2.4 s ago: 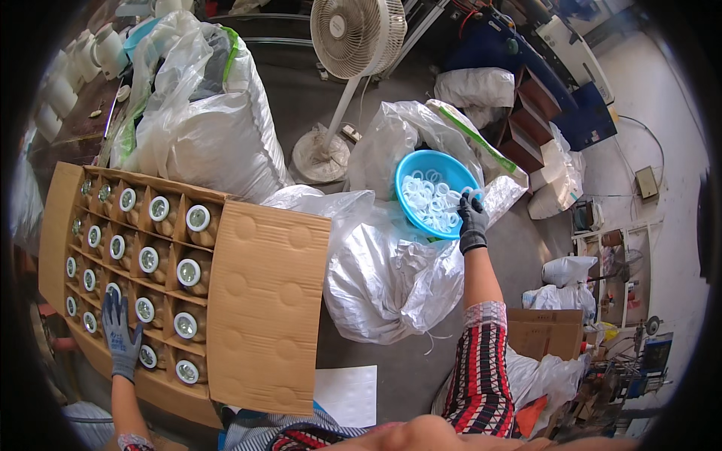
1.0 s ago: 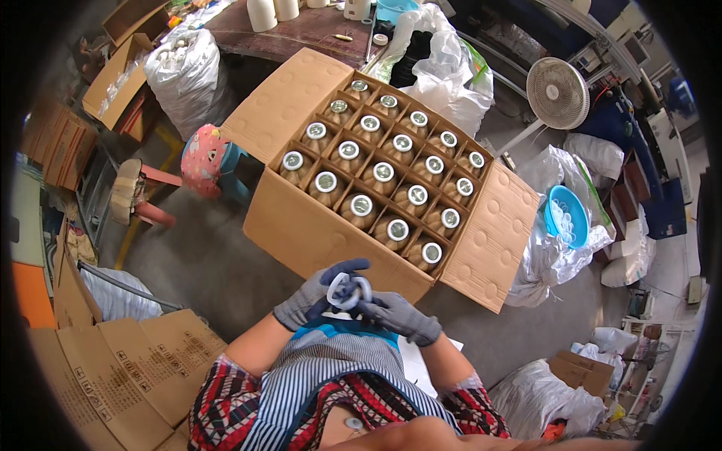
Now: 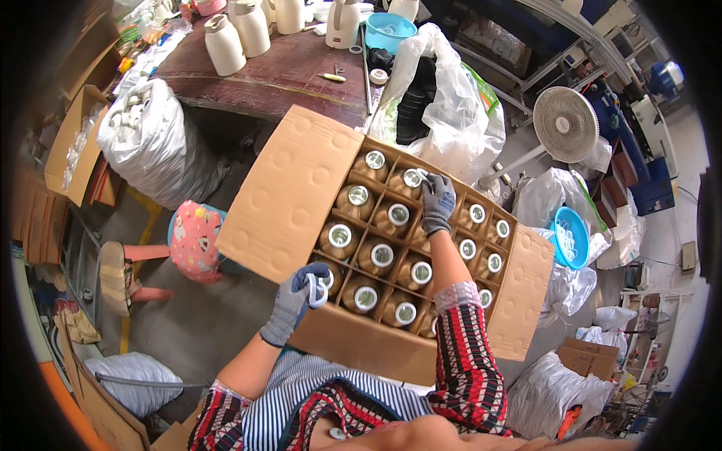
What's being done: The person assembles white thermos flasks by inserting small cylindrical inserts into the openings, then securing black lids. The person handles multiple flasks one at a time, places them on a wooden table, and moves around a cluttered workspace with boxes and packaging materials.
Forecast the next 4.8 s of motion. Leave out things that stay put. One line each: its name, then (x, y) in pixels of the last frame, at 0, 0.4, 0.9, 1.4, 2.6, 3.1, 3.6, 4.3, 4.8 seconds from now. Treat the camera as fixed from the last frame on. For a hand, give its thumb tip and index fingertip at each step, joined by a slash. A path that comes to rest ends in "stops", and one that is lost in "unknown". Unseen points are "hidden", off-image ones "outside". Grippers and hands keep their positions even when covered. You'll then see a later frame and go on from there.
white plastic ring: (315, 290) (360, 216) (391, 194) (396, 176) (376, 162) (379, 155) stops
white plastic ring: (319, 293) (360, 215) (390, 192) (395, 173) hidden (358, 178) (355, 197) (370, 195) (370, 195)
left hand: (318, 281)/(323, 267) (360, 212)/(368, 199) (392, 187)/(408, 177) (395, 171)/(403, 162) (362, 180)/(379, 173) (359, 172)/(368, 158) (337, 181)/(336, 158) (355, 220)/(366, 198) (376, 265)/(396, 247)
right hand: (422, 182)/(428, 175) (410, 188)/(413, 180) (410, 194)/(412, 186) (416, 191)/(420, 184) (385, 173)/(386, 164) (366, 185)/(365, 182) (360, 202)/(366, 199) (406, 249)/(417, 237) (383, 407)/(388, 405)

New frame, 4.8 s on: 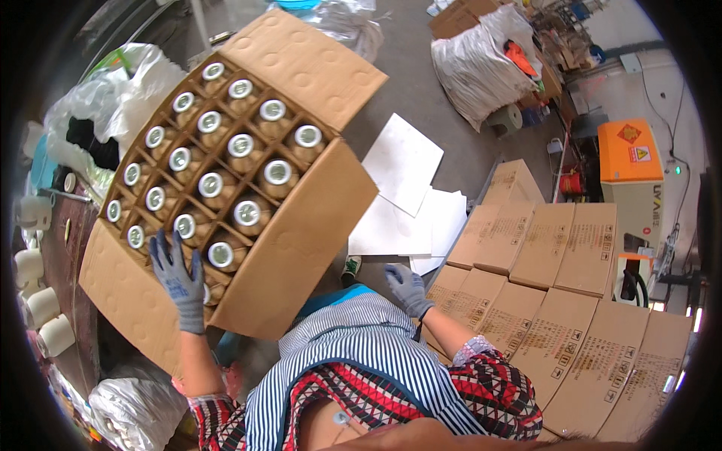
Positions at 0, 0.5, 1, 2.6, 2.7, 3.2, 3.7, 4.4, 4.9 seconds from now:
dimpled white foam sheet: (400, 162) (400, 162) (400, 162) (408, 163) (409, 163) (400, 173) (417, 208) (418, 234) (413, 247)
stack of white foam sheets: (408, 228) (408, 228) (408, 228) (418, 223) (421, 223) (416, 238) (425, 256) (414, 271) (406, 283)
left hand: (193, 253)/(175, 230) (285, 255)/(273, 244) (307, 225)/(301, 212) (376, 172)/(363, 171) (377, 173)/(364, 169) (357, 150)/(356, 146) (381, 176)/(382, 173) (407, 215)/(402, 205) (404, 239)/(402, 225)
right hand: (386, 276)/(387, 267) (456, 283)/(453, 281) (431, 303)/(426, 305) (403, 254)/(401, 261) (405, 249)/(403, 254) (388, 284)/(386, 286) (401, 276)/(398, 280) (400, 283)/(395, 290) (393, 301)/(389, 312)

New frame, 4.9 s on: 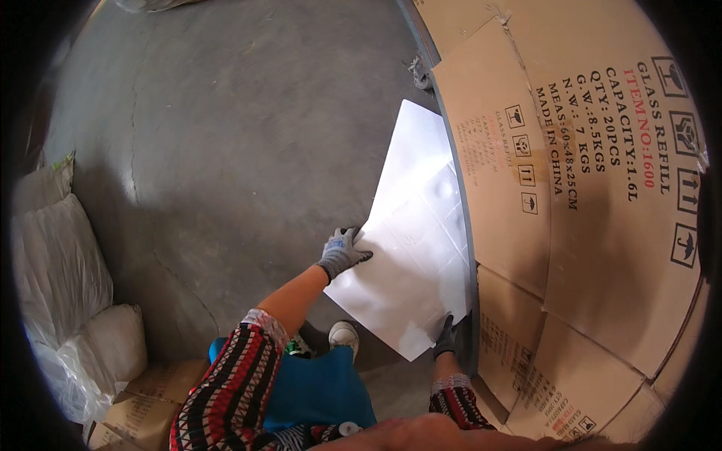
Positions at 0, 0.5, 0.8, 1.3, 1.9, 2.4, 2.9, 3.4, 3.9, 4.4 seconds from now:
dimpled white foam sheet: (404, 237) (389, 247) (301, 239) (291, 230) (337, 226) (333, 245) (313, 185) (197, 164) (184, 102) (118, 31)
stack of white foam sheets: (434, 327) (443, 137) (425, 231) (422, 196) (339, 95) (361, 115) (429, 46) (189, 118) (194, 68) (138, 17)
left hand: (373, 257)/(353, 225) (330, 258)/(327, 248) (211, 287)/(207, 270) (203, 297)/(203, 288) (269, 252)/(254, 245) (252, 262)/(244, 252) (241, 240)/(233, 232) (217, 299)/(222, 283) (112, 262)/(118, 257) (41, 140)/(51, 120)
right hand: (447, 316)/(454, 319) (443, 319)/(439, 317) (386, 300)/(383, 298) (431, 229)/(455, 213) (436, 231)/(450, 216) (428, 284)/(434, 270) (403, 307)/(422, 255) (280, 250)/(293, 142) (270, 101)/(275, 42) outside

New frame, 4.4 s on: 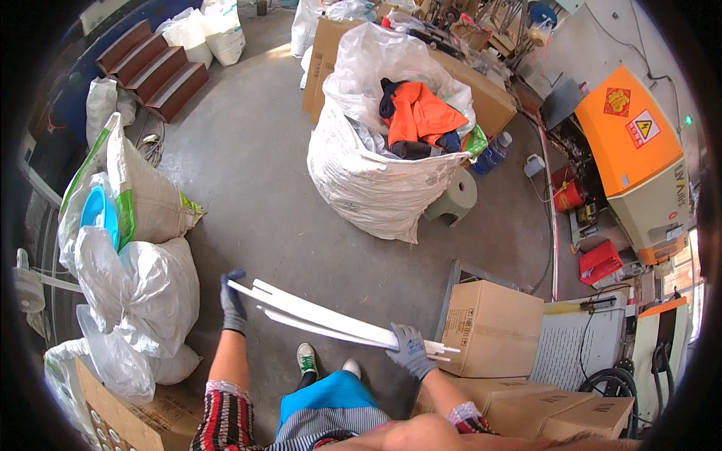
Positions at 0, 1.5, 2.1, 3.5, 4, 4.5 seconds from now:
stack of white foam sheets: (336, 316) (310, 308) hidden hidden hidden hidden
left hand: (220, 275)/(235, 271) outside outside outside outside outside
right hand: (387, 352)/(391, 324) (349, 340)/(351, 334) outside outside outside outside

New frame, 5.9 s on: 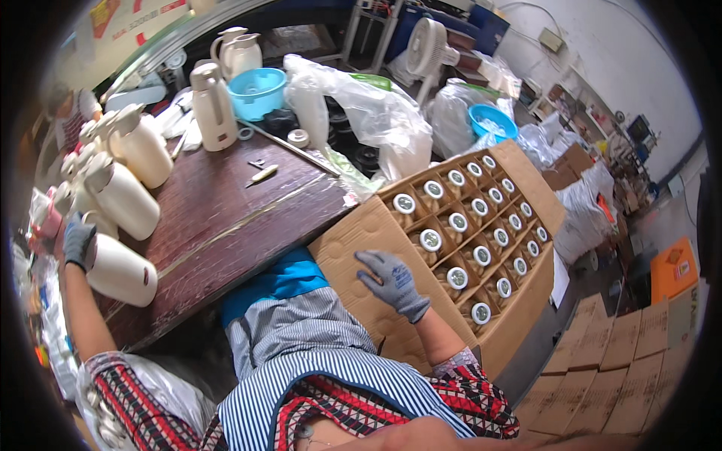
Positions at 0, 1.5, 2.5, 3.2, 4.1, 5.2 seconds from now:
white thermos shell: (116, 271) (252, 301) (252, 301) (229, 318) (275, 321) (269, 309)
silver glass liner: (403, 207) (298, 191) (291, 229) (352, 284) hidden hidden
white plastic ring: (404, 203) (273, 148) (234, 203) hidden hidden hidden
left hand: (85, 224)/(81, 214) (294, 216)/(243, 153) (254, 256)/(211, 219) (186, 321)/(179, 302) (230, 313)/(232, 310) (228, 292)/(222, 268)
right hand: (365, 271)/(365, 252) (358, 157)/(338, 101) (305, 259)/(311, 232) (370, 271)/(363, 257) (321, 312)/(310, 292) (300, 296)/(289, 294)

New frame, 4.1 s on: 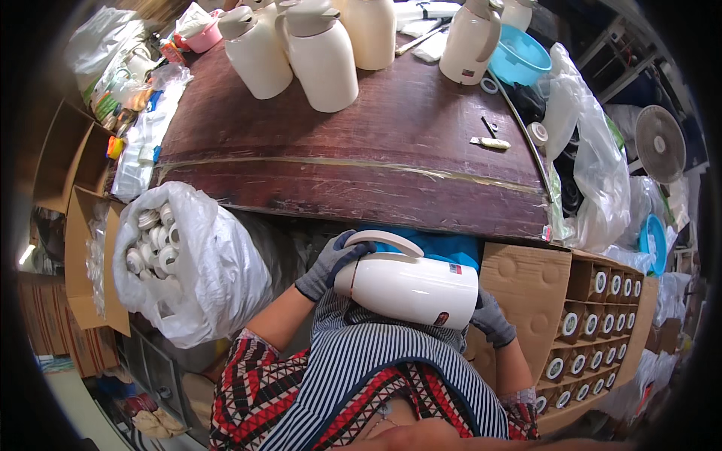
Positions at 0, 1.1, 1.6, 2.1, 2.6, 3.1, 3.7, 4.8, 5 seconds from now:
white thermos shell: (408, 289) (418, 281) (435, 312) (439, 296) (398, 241) (343, 229) (378, 275) (372, 306) (373, 307)
silver glass liner: hidden hidden hidden hidden (379, 246) (329, 250) (376, 283) (372, 320) (374, 319)
black round lid: hidden hidden hidden hidden hidden hidden (521, 171) (410, 211) (415, 209)
left hand: (367, 248)/(369, 243) (396, 244)/(406, 214) (474, 262)/(486, 250) (397, 251)/(405, 219) (339, 208)/(365, 207) (359, 205)/(378, 209) (374, 212)/(395, 215) (370, 224)/(395, 225) (365, 205)/(391, 205)
right hand: (453, 310)/(453, 280) (447, 283)/(434, 267) (440, 284)/(432, 264) (489, 300)/(486, 279) (482, 261)/(481, 215) (543, 138)/(545, 151) (530, 193)/(525, 183) (411, 232)/(416, 193) (418, 234)/(411, 201)

